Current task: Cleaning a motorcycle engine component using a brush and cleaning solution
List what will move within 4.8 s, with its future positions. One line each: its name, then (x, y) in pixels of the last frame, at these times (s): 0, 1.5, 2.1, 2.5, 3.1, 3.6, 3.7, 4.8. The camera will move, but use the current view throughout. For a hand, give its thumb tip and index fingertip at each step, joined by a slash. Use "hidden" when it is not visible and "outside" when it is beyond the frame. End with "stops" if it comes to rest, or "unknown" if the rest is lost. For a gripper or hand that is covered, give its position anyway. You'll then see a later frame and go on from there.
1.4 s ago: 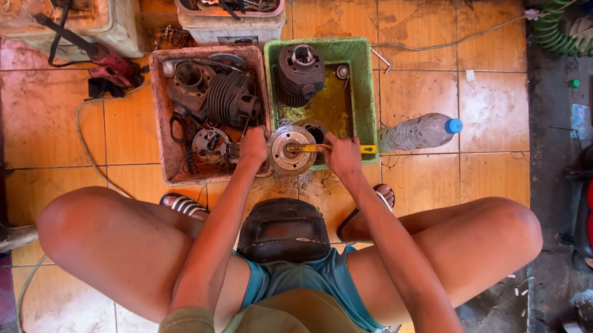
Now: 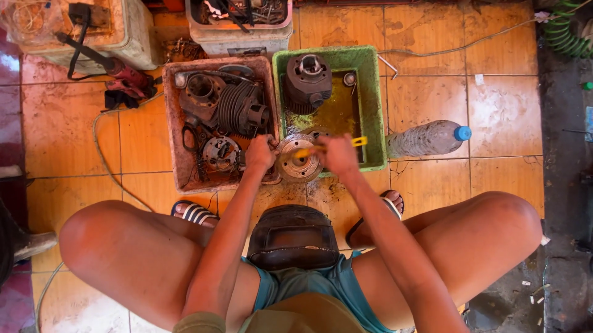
yellow-handled brush: (329, 148) (325, 158) (319, 163) (316, 166) (338, 156) (338, 153) (331, 157) (318, 150)
right hand: (314, 156)/(318, 149) (310, 166)/(310, 160) (306, 172)/(307, 163) (302, 176)/(305, 167) (326, 161)/(334, 157) (324, 158)/(332, 153) (319, 162)/(325, 156) (309, 157)/(313, 152)

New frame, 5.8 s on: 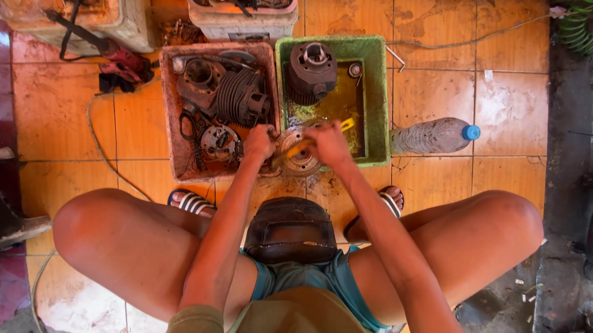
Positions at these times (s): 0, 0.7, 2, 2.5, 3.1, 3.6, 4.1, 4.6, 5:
yellow-handled brush: (314, 142) (315, 137) (320, 139) (335, 139) (335, 154) (346, 149) (340, 148) (332, 148) (331, 146)
right hand: (307, 150)/(307, 140) (308, 146)/(310, 136) (311, 146)/(315, 137) (325, 146)/(332, 140) (334, 157)/(335, 161) (336, 152)/(346, 152) (328, 150)/(337, 148) (320, 155)/(327, 149) (319, 153)/(325, 150)

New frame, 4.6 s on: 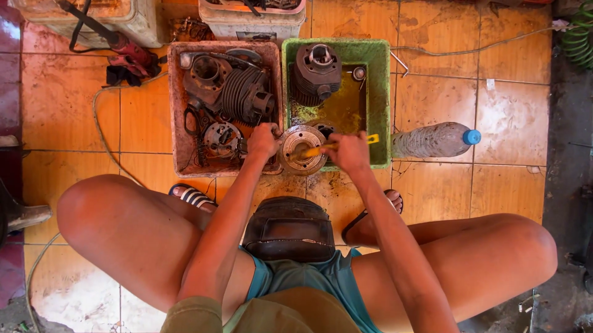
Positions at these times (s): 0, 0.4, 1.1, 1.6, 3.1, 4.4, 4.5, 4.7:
yellow-handled brush: (335, 147) (334, 144) (324, 152) (340, 146) (337, 155) (341, 165) (332, 171) (348, 160)
right hand: (323, 153)/(330, 148) (321, 152)/(328, 148) (313, 160)/(318, 154) (329, 151)/(336, 146) (326, 158)/(332, 155) (329, 170)/(338, 166) (319, 175)/(326, 167) (336, 162)/(344, 159)

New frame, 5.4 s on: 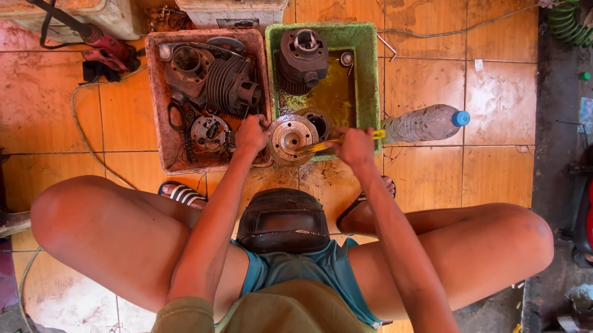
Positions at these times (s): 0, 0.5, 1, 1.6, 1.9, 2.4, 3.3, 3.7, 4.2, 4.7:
yellow-handled brush: (339, 142) (338, 142) (317, 140) (316, 143) (318, 134) (303, 154) (322, 140) (323, 164) (318, 163) (326, 157)
left hand: (272, 135)/(269, 129) (271, 134)/(269, 128) (271, 135)/(269, 130) (266, 138)/(264, 132) (262, 139)/(262, 133) (258, 136)/(260, 131) (268, 133)/(266, 130) stops
right hand: (330, 146)/(336, 142) (327, 144)/(334, 137) (307, 139)/(314, 136) (302, 141)/(310, 137) (307, 135)/(316, 132) (294, 154)/(299, 148) (310, 142)/(319, 139) (311, 166)/(332, 163) (305, 171)/(321, 169) (311, 164)/(330, 160)

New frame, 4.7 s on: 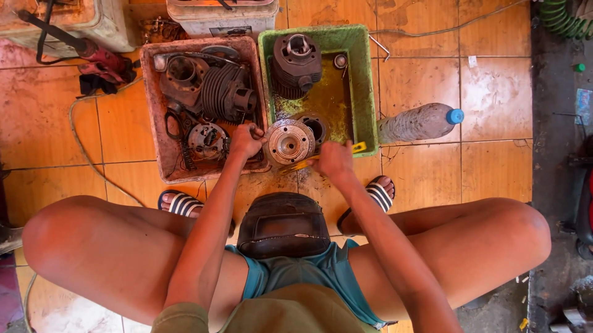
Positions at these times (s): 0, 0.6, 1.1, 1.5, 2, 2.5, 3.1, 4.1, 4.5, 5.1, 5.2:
yellow-handled brush: (322, 158) (332, 147) (323, 153) (318, 154) (325, 146) (324, 141) (331, 137) (314, 139) (317, 135) (320, 139) (321, 139)
right hand: (308, 166)/(327, 161) (321, 158)/(336, 156) (312, 161)/(327, 162) (304, 158)/(315, 158) (313, 149)/(323, 151) (311, 145)/(316, 146) (323, 141)/(335, 144) (304, 141)/(314, 145) (305, 138)/(316, 142) (307, 136)/(322, 142) (308, 137)/(322, 141)

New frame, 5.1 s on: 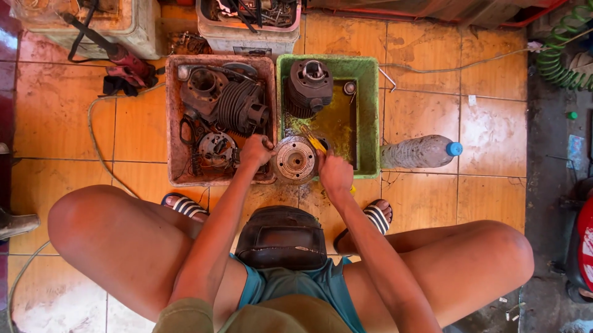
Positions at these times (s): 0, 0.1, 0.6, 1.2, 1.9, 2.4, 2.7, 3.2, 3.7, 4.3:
yellow-handled brush: (327, 157) (328, 157) (329, 158) (311, 168) (310, 160) (314, 164) (330, 150) (319, 143) (318, 133) (311, 143)
left hand: (275, 155)/(272, 150) (274, 154)/(271, 149) (274, 156)/(271, 151) (269, 157)/(266, 154) (268, 145)/(269, 148) (272, 155)/(273, 150) (271, 165)/(274, 162) (276, 169)/(271, 162) (272, 169)/(268, 164) (275, 175)/(267, 162)
right hand: (315, 153)/(328, 161) (316, 155)/(329, 160) (320, 159)/(329, 159) (301, 167)/(306, 170) (300, 160)/(308, 163) (305, 167)/(311, 166) (321, 153)/(327, 151) (313, 145)/(317, 145) (310, 134)/(320, 135) (301, 144)/(312, 144)

